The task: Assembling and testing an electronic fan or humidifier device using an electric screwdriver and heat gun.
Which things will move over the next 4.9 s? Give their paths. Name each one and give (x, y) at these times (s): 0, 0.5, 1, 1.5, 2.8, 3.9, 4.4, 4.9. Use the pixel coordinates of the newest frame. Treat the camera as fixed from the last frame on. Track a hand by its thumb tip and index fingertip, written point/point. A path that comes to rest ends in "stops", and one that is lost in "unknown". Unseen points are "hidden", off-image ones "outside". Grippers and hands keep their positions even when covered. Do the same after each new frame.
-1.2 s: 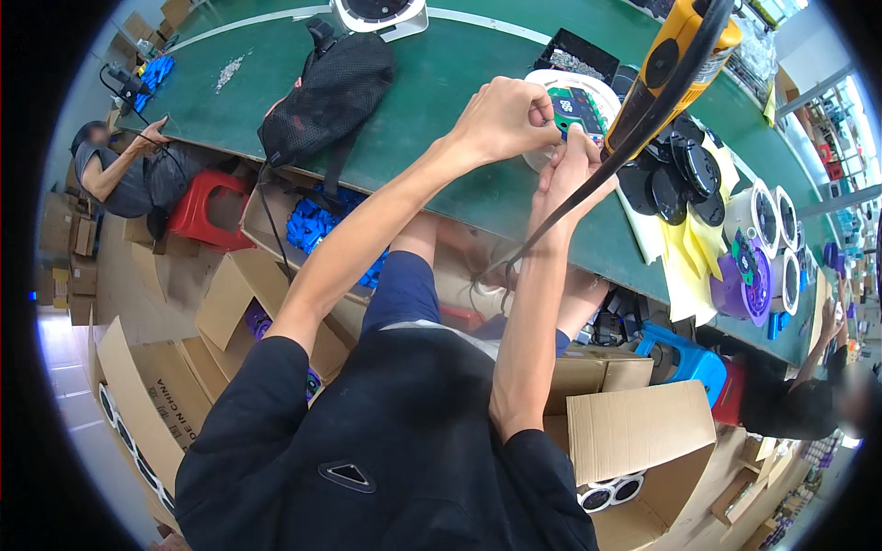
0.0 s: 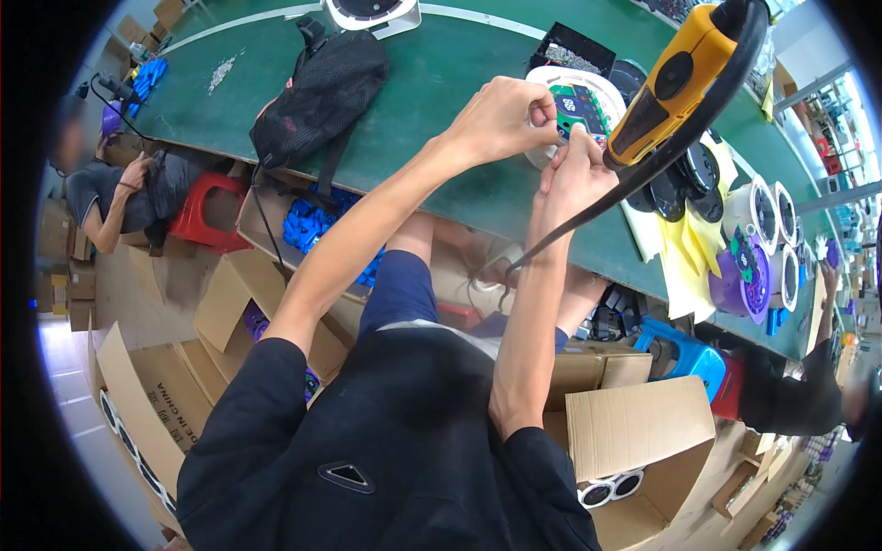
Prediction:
yellow electric screwdriver: (671, 85) (664, 76) (671, 82) (669, 78) (666, 71) (643, 70) (646, 70) (651, 73)
left hand: (552, 129)/(546, 119) (555, 129)/(544, 120) (547, 135)/(543, 123) (552, 126)/(546, 115) (552, 119)/(537, 132) stops
right hand: (581, 125)/(566, 147) (581, 123)/(559, 136) (583, 122)/(566, 145) (581, 123)/(565, 142) (584, 120)/(560, 142) (579, 115)/(560, 125) stops

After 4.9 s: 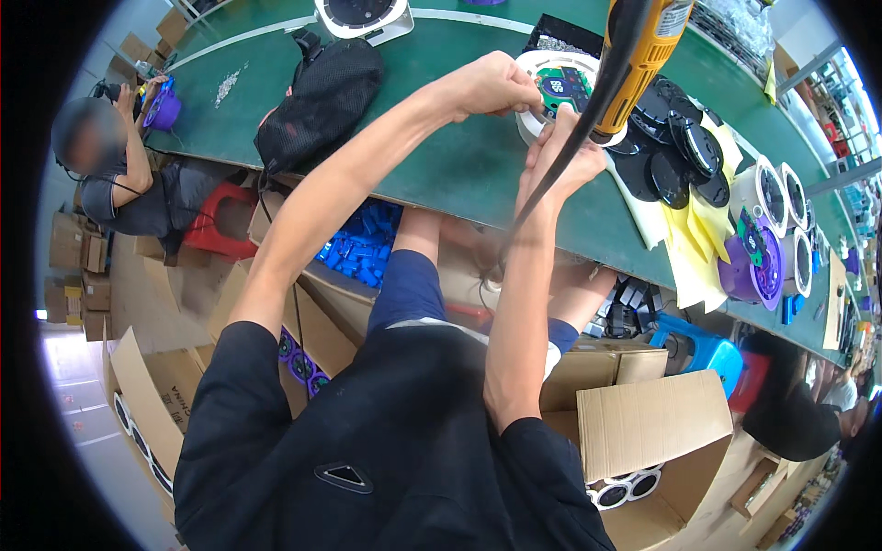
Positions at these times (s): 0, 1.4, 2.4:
left hand: (539, 107)/(531, 118) (545, 117)/(540, 105) (544, 113)/(534, 96)

